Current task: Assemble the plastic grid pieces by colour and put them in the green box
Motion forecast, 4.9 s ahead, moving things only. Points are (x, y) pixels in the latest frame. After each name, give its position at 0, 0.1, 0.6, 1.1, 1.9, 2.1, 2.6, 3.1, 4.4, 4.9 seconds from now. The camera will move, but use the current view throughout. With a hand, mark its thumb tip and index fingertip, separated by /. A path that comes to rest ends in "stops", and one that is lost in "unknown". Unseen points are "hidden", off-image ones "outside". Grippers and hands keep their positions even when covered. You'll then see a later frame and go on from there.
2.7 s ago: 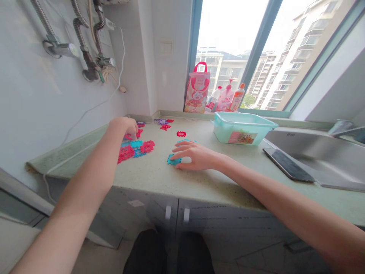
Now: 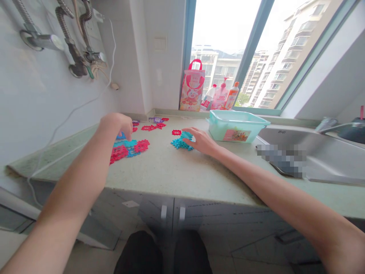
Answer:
few teal grid pieces: (130, 144) (131, 143) (132, 144) (136, 138) (145, 138) (151, 132) (177, 121) (176, 121) (181, 132) hidden

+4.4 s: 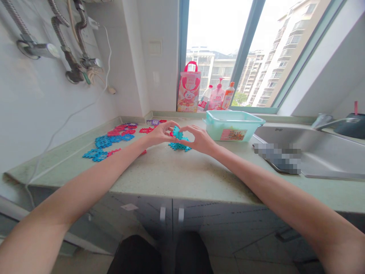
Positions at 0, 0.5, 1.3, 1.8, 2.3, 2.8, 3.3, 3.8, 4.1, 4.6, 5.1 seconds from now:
stack of teal grid pieces: (179, 146) (181, 143) (181, 142) (181, 143) (180, 144) (180, 144) (192, 127) (231, 110) (243, 111) (243, 114) (243, 116)
left hand: (179, 142)/(180, 130) (177, 152)/(178, 139) (181, 150)/(181, 143) (180, 150)/(181, 144) (169, 133)/(169, 128) (157, 126)/(153, 126) (158, 129)/(153, 126) (159, 133)/(153, 128) (160, 135)/(154, 128) (161, 137)/(153, 131) (160, 137)/(154, 132)
right hand: (179, 141)/(178, 134) (186, 141)/(183, 137) (183, 145)/(180, 137) (184, 148)/(180, 139) (179, 151)/(176, 133) (181, 149)/(179, 134) (194, 132)/(194, 119) (228, 116)/(235, 106) (240, 116)/(248, 110) (239, 118)/(246, 114) (237, 118)/(245, 113)

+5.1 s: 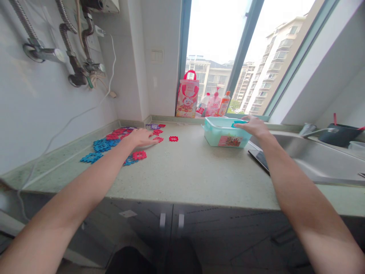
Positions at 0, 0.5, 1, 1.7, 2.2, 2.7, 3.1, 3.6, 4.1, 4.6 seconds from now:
stack of teal grid pieces: (240, 123) (231, 128) stops
bunch of red grid pieces: hidden hidden hidden (114, 161) (108, 181) (176, 156) (178, 149) stops
left hand: (160, 142)/(153, 136) (160, 141)/(153, 133) (161, 140)/(157, 133) (123, 167)/(121, 152) (116, 183)/(117, 180) (179, 161)/(178, 157) (165, 165)/(164, 152) (153, 166)/(166, 159) (148, 154)/(147, 147) (155, 156)/(147, 142)
right hand: (234, 126)/(241, 121) (234, 118)/(237, 110) (183, 147)/(179, 139) (183, 143)/(181, 133) (186, 142)/(182, 132) (186, 142)/(182, 135) stops

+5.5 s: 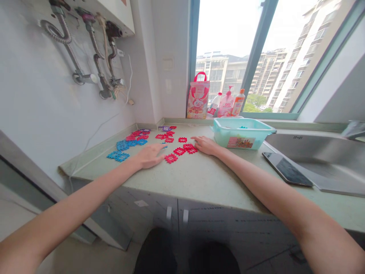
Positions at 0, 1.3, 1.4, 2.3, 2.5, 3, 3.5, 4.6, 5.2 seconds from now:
blue grid piece: (163, 148) (148, 149) (148, 149) (148, 149) (148, 149) (148, 149) (141, 149) (140, 142) (140, 142)
cluster of red grid pieces: (137, 135) (146, 137) (147, 137) (145, 139) (147, 138) (156, 138) (156, 137) (157, 138) (160, 139)
left hand: (165, 155)/(168, 147) (145, 128)/(144, 133) (139, 130)/(141, 130) (139, 141)/(141, 139) (143, 143)/(142, 139) (155, 145)/(150, 143) (138, 152)/(139, 147) (149, 136)/(154, 133) (151, 138)/(158, 137)

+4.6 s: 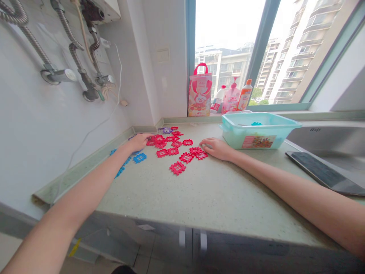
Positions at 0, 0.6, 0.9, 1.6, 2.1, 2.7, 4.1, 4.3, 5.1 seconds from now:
red grid piece: (188, 142) (188, 142) (188, 142) (188, 142) (198, 147) (208, 149) (206, 151) (206, 150) (208, 147)
cluster of red grid pieces: (157, 142) (161, 143) (172, 147) (173, 147) (180, 153) (182, 154) stops
left hand: (149, 140)/(154, 136) (151, 143)/(158, 140) (160, 142)/(168, 140) (177, 135)/(182, 133) (181, 147)/(179, 140) (185, 149)/(186, 145) (164, 145)/(172, 143) (167, 146)/(172, 144) (169, 148)/(168, 146)
right hand: (204, 147)/(199, 146) (204, 147)/(199, 146) (204, 147)/(199, 146) (203, 147)/(196, 142) (207, 151)/(205, 151) (207, 154)/(206, 153) (205, 156)/(210, 161) (208, 151)/(201, 151) (208, 152)/(206, 151)

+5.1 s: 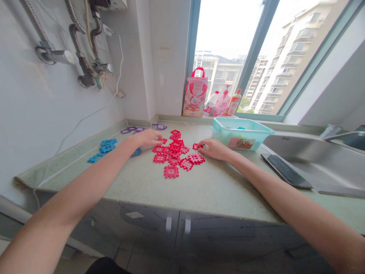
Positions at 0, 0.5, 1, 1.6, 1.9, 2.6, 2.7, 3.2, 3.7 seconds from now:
red grid piece: (198, 146) (198, 146) (195, 153) (196, 155) (196, 156) (195, 155) (195, 155) (195, 148) (194, 148)
red grid piece: (163, 142) (162, 141) (160, 141) (158, 141) (156, 142) (162, 149) (162, 149) (165, 147) (168, 142)
left hand: (162, 144)/(162, 141) (161, 143)/(159, 143) (161, 144)/(157, 143) (156, 144)/(155, 143) (157, 145)/(155, 141) (158, 152)/(162, 148) (157, 153)/(163, 147) (160, 152)/(163, 147) (166, 147)/(169, 142)
right hand: (198, 150)/(197, 148) (199, 149)/(198, 146) (199, 157)/(193, 153) (199, 160)/(197, 158) (198, 161)/(195, 159) (195, 159)/(193, 155) (194, 159)/(193, 154) (195, 153)/(193, 147) (195, 153)/(192, 147)

